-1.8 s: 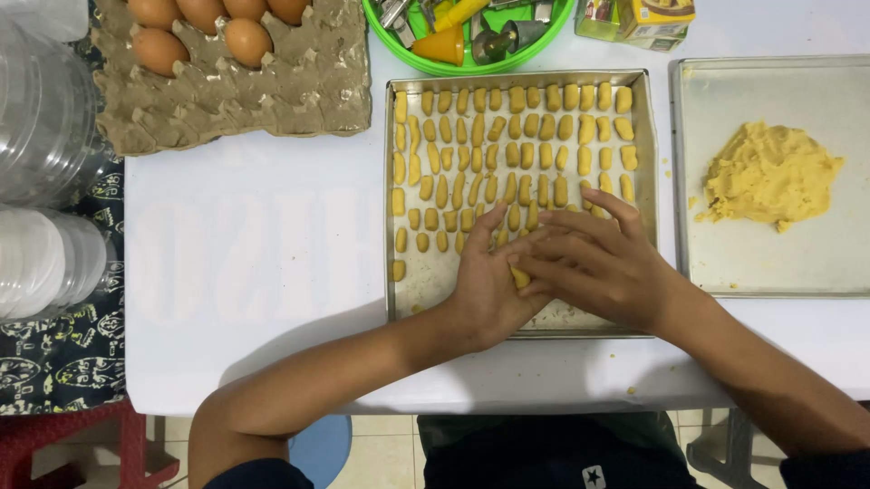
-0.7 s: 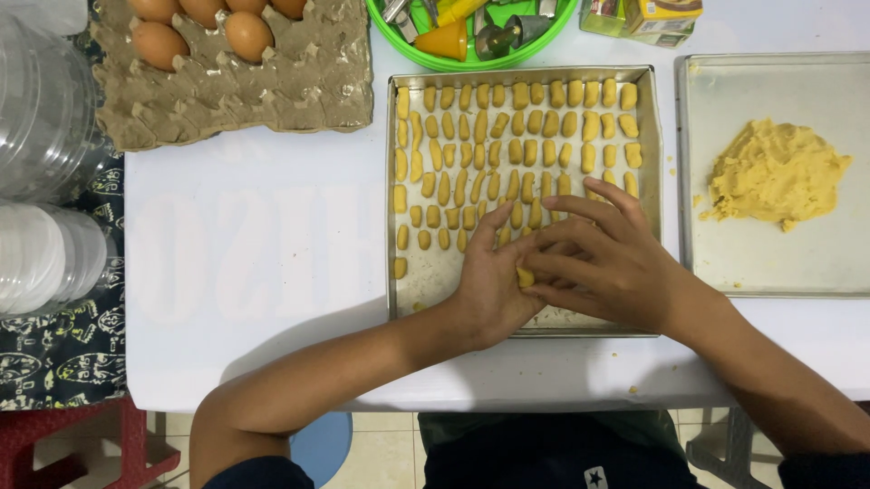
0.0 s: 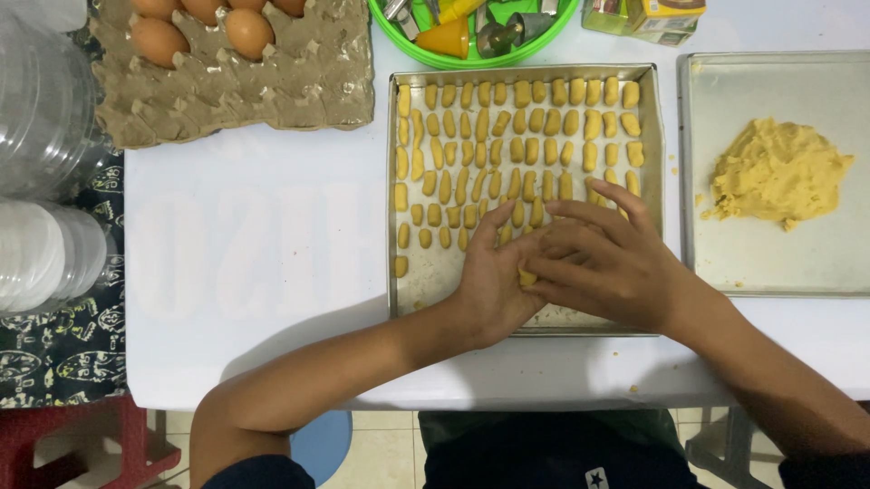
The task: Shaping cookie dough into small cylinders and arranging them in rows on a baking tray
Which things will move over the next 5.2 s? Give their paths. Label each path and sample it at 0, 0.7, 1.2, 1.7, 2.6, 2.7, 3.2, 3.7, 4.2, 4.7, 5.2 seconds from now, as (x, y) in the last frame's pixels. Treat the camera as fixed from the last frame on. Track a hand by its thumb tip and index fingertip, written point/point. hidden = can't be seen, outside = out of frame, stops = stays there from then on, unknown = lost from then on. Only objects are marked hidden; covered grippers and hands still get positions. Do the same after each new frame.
small yellow dough cylinder: (526, 277) (521, 269) (516, 270) (514, 263) (507, 268) (511, 266) (506, 266) (508, 264) (500, 275) (506, 264) (512, 262)
left hand: (512, 202)/(584, 221) (499, 198)/(580, 208) (497, 195)/(584, 205) (492, 194)/(580, 200) (485, 193)/(573, 195) (484, 192)/(571, 195) stops
right hand: (529, 282)/(534, 268) (528, 279)/(534, 267) (527, 301)/(521, 271) (535, 310)/(524, 278) (532, 317)/(521, 278) (536, 306)/(525, 272) (521, 311)/(511, 269) (526, 299)/(517, 256) (514, 350)/(498, 286) (513, 320)/(510, 258) (531, 308)/(517, 248)

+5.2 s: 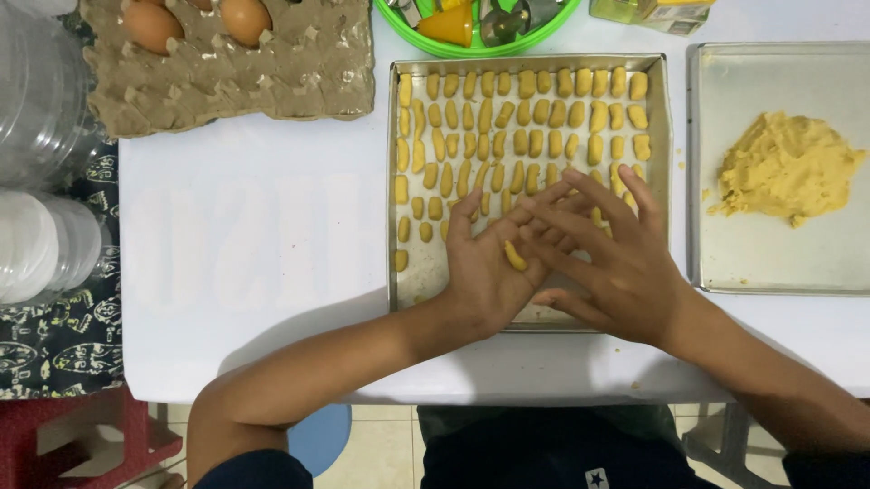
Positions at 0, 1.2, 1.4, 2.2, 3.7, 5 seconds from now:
small yellow dough cylinder: (514, 255) (508, 245) hidden hidden (535, 261) (533, 258)
left hand: (482, 185)/(573, 181) (475, 185)/(568, 176) (474, 187)/(570, 177) (473, 187)/(569, 179) (500, 188)/(591, 213) (497, 186)/(586, 206)
right hand: (533, 303)/(520, 241) (514, 311)/(511, 240) (515, 363)/(493, 278) (510, 365)/(491, 273) (542, 259)/(532, 244) (535, 273)/(535, 242)

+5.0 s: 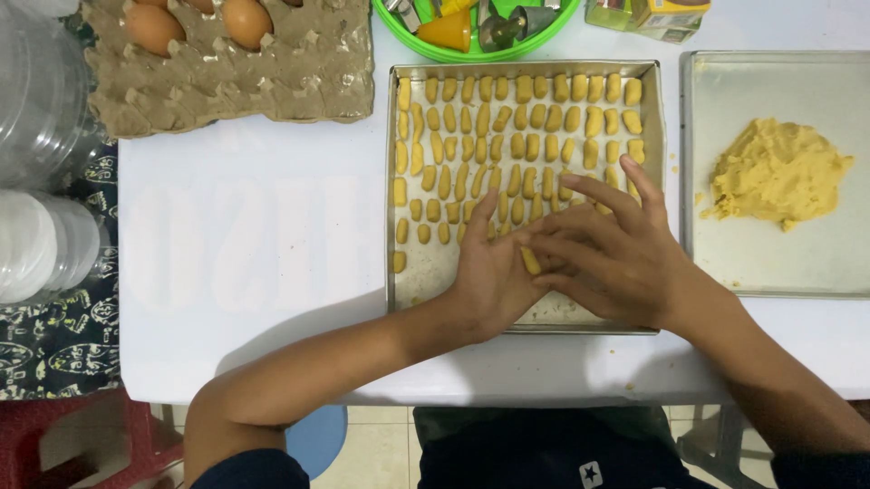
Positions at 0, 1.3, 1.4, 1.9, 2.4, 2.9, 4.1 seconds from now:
small yellow dough cylinder: (530, 259) (532, 263) (532, 263) (531, 262) (530, 262) (530, 261) (627, 164)
left hand: (494, 188)/(582, 208) (498, 192)/(584, 215) (500, 191)/(584, 215) (499, 189)/(584, 211) (498, 190)/(583, 215) (497, 190)/(585, 213) (591, 311)/(626, 333)
right hand: (532, 274)/(531, 243) (533, 267)/(539, 250) (534, 268)/(539, 251) (534, 263)/(536, 250) (532, 262)/(539, 251) (529, 261)/(536, 248) (617, 186)/(637, 151)

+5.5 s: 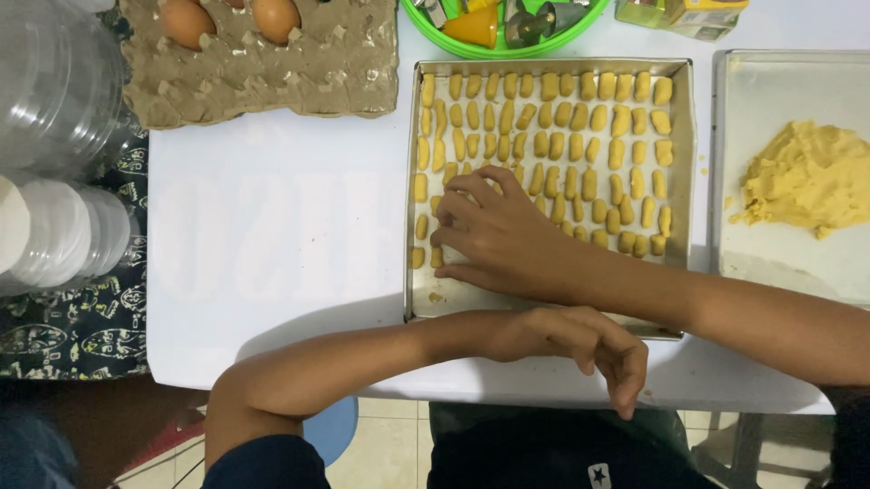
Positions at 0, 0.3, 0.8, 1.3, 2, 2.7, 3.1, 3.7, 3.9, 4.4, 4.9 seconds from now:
left hand: (586, 370)/(620, 402) (585, 367)/(621, 397) (584, 327)/(625, 349) (589, 320)/(625, 343) (574, 303)/(617, 321) stops
right hand: (438, 273)/(444, 241) (441, 285)/(437, 236) (566, 194)/(569, 167) (585, 197)/(593, 166) (574, 204)/(581, 189) (583, 193)/(593, 173) (594, 190)/(604, 184) (602, 187)/(606, 186) (601, 182)/(608, 182) (595, 168)/(600, 163) (601, 168)/(600, 158)

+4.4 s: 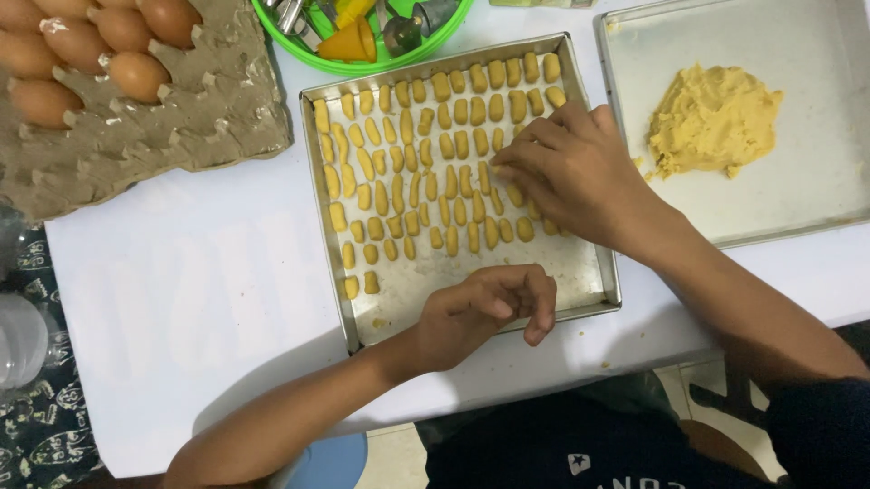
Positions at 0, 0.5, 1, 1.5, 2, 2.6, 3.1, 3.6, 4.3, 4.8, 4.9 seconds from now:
left hand: (503, 314)/(548, 324) (502, 314)/(549, 323) (503, 313)/(550, 322) (502, 315)/(547, 322) (502, 314)/(549, 319) (494, 293)/(522, 307) (507, 310)/(536, 324) (506, 308)/(534, 320) (499, 298)/(526, 307) stops
right hand: (501, 166)/(505, 160) (508, 165)/(505, 156) (504, 162)/(511, 151) (502, 171)/(509, 162) (502, 170)/(509, 157) (587, 82)/(582, 76) (524, 170)/(517, 147) (564, 147)/(558, 115) (561, 191)/(550, 181) (529, 211)/(525, 182) (527, 209)/(523, 186)

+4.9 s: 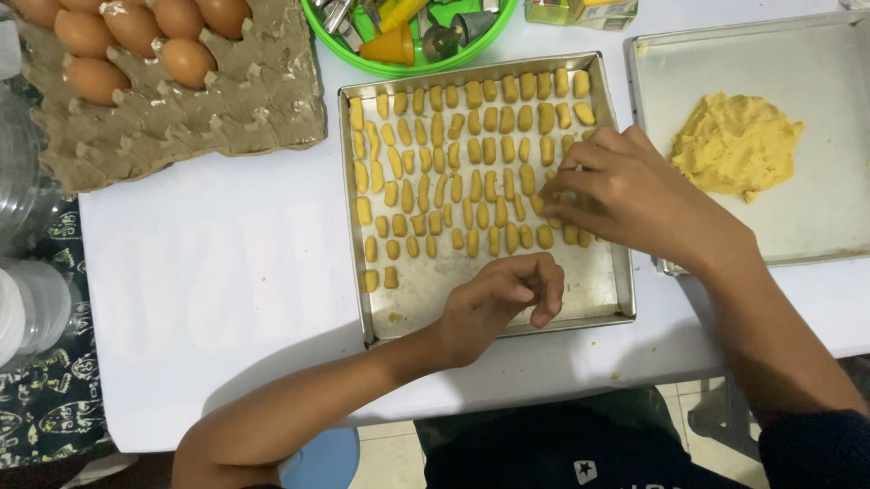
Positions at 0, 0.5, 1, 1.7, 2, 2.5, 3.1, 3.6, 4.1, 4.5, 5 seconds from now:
small yellow dough cylinder: (537, 204) (537, 206) (532, 207) (519, 215) (519, 215) (519, 215) (519, 215) (519, 215) hidden hidden hidden
small pinch of yellow dough: hidden hidden hidden hidden hidden hidden (706, 150) (705, 141) (511, 254) (487, 265) hidden
left hand: (523, 299)/(549, 309) (523, 297)/(548, 307) (526, 295)/(549, 306) (525, 295)/(547, 312) (524, 291)/(546, 310) (523, 290)/(546, 313) (520, 287)/(543, 306) (503, 255)/(525, 276) (462, 210)/(533, 201) (457, 204)/(540, 205) (460, 204)/(542, 212)
right hand: (551, 218)/(549, 195) (546, 220)/(546, 190) (533, 217)/(550, 193) (667, 118)/(685, 84) (707, 118)/(707, 126) (706, 155)/(726, 117) (715, 152)/(727, 132) (690, 150)/(714, 131) (527, 272)/(515, 251) (504, 251)/(495, 263) (509, 257)/(490, 265)

